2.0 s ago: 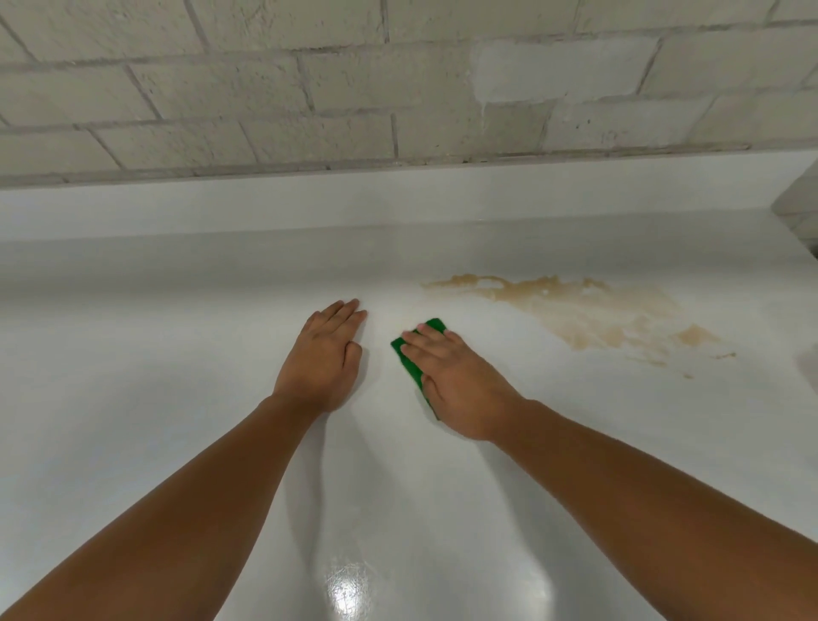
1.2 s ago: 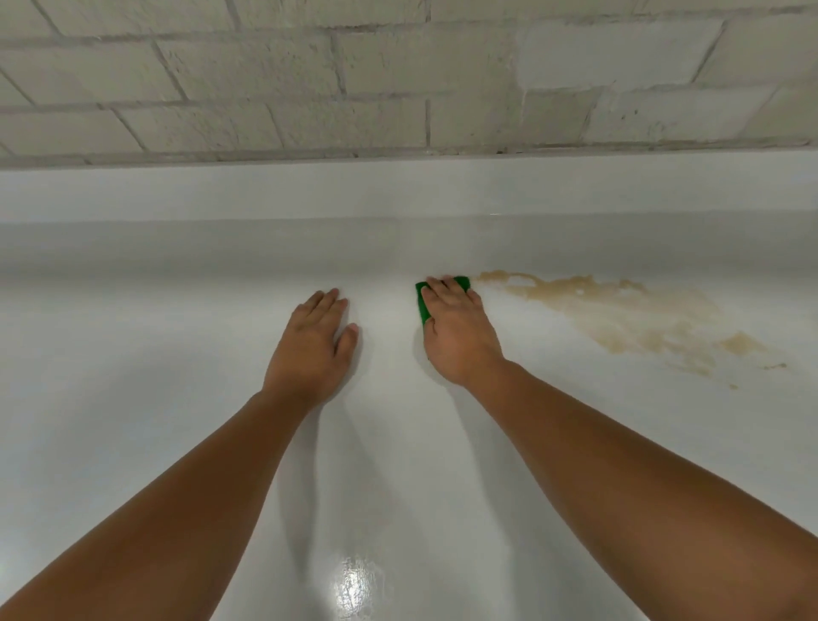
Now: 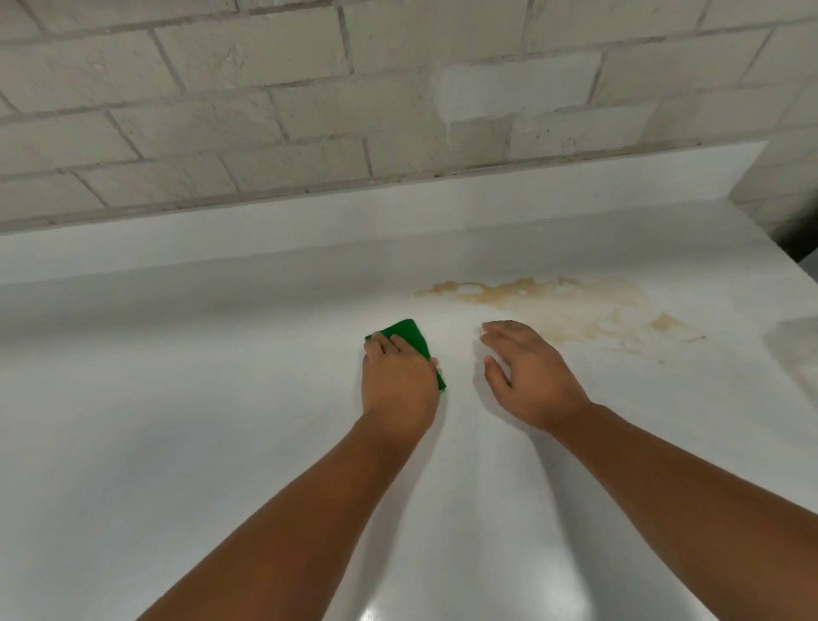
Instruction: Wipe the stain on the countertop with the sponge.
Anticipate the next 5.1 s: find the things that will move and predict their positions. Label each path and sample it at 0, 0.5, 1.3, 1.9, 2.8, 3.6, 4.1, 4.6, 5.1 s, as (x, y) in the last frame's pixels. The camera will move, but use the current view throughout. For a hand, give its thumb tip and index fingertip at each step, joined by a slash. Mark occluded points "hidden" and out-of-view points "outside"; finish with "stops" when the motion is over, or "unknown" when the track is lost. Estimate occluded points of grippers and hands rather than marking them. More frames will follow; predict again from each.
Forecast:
green sponge: (405, 350) (449, 276) (470, 320) (483, 314) (457, 326) (390, 328) (477, 325) (518, 305) (544, 311)
left hand: (424, 355)/(387, 343) (459, 287)/(449, 264) (463, 331)/(475, 302) (486, 325)/(494, 293) (453, 338)/(467, 305) (386, 347)/(396, 321) (474, 341)/(485, 304) (511, 322)/(525, 287) (537, 328)/(551, 295)
right hand: (491, 359)/(485, 338) (569, 408)/(572, 369) (571, 406)/(573, 361) (574, 409)/(574, 373) (574, 410)/(575, 376) (476, 402)/(479, 349) (557, 398)/(554, 367) (713, 391)/(705, 365) (714, 404)/(707, 368)

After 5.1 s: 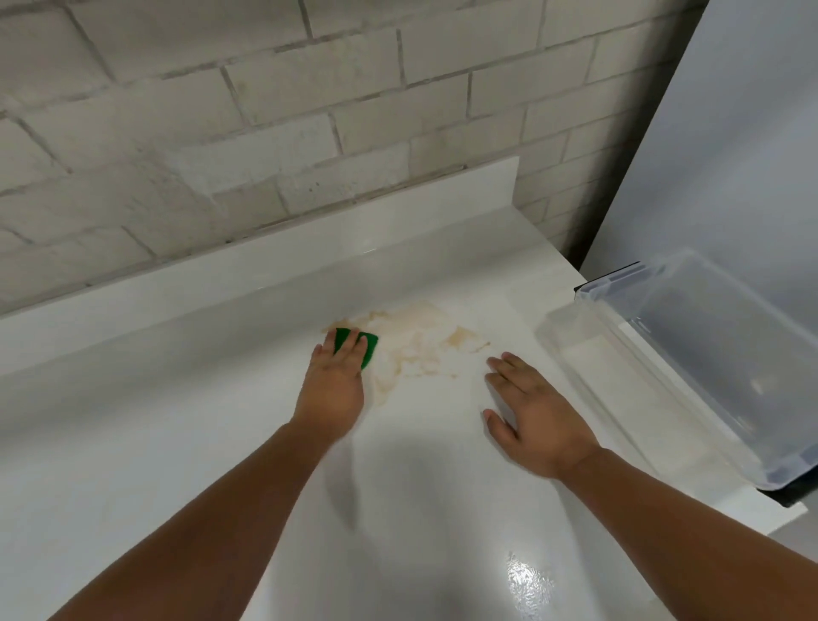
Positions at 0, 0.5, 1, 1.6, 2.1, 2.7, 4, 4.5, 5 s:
green sponge: (353, 351) (368, 362) (388, 391) (422, 375) (452, 365) (467, 380) (428, 315) (374, 333) (321, 362)
left hand: (347, 370)/(358, 334) (364, 381)/(377, 348) (408, 421)/(396, 372) (451, 398)/(432, 354) (477, 390)/(459, 346) (365, 393)/(366, 364) (270, 376)/(257, 350) (260, 377)/(253, 353) (255, 375)/(252, 353)
right hand: (487, 409)/(489, 373) (490, 410)/(491, 373) (491, 411)/(491, 370) (492, 411)/(492, 367) (494, 406)/(500, 358) (444, 391)/(463, 348) (413, 327)/(420, 293) (367, 348)/(364, 312) (324, 392)/(313, 357)

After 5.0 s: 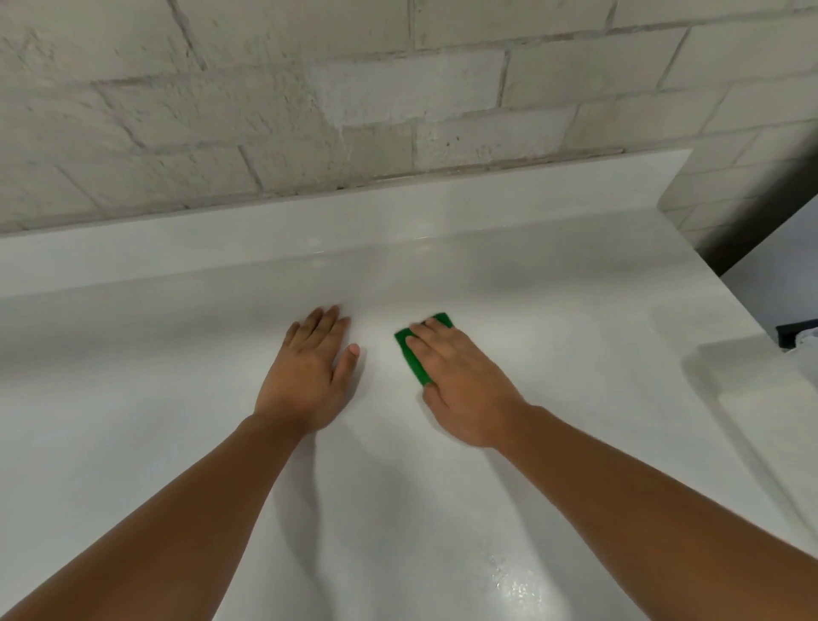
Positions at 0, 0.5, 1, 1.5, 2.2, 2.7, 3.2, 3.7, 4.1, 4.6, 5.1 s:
green sponge: (426, 347) (409, 346) (449, 296) (510, 340) (653, 391) (681, 618) outside outside outside outside outside
left hand: (352, 345)/(343, 319) (351, 342)/(347, 316) (465, 312)/(454, 284) (511, 361)/(509, 321) (656, 415)/(664, 369) outside/(689, 597) outside outside outside outside outside
right hand: (428, 382)/(414, 338) (399, 360)/(396, 313) (605, 373)/(589, 334) (661, 448)/(638, 411) (788, 614)/(754, 551) outside/(718, 576) outside outside outside outside outside

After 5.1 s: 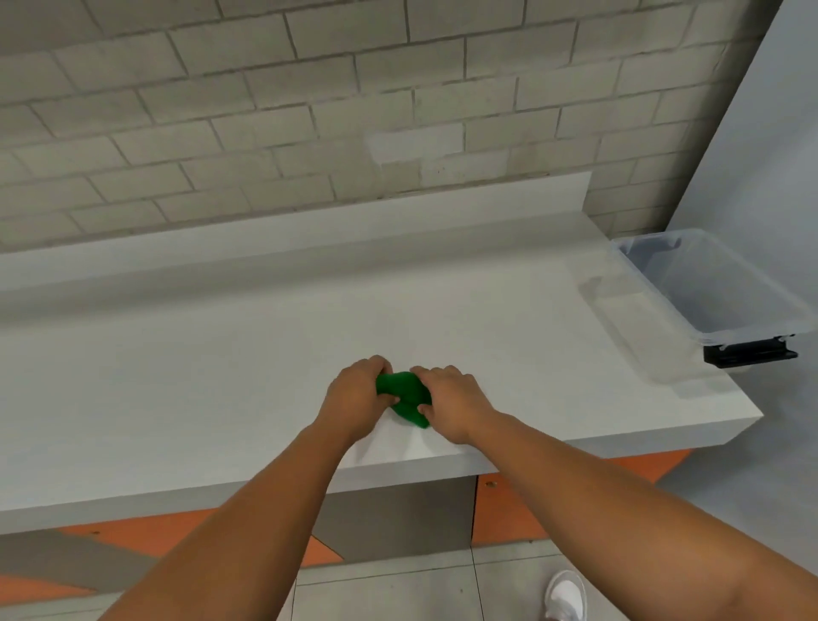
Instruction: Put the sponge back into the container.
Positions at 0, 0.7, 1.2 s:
green sponge: (406, 396) (694, 269) (670, 337)
left hand: (395, 396)/(387, 385) (682, 252)/(686, 236) (655, 318)/(644, 306)
right hand: (423, 404)/(413, 376) (726, 278)/(727, 285) (715, 334)/(706, 333)

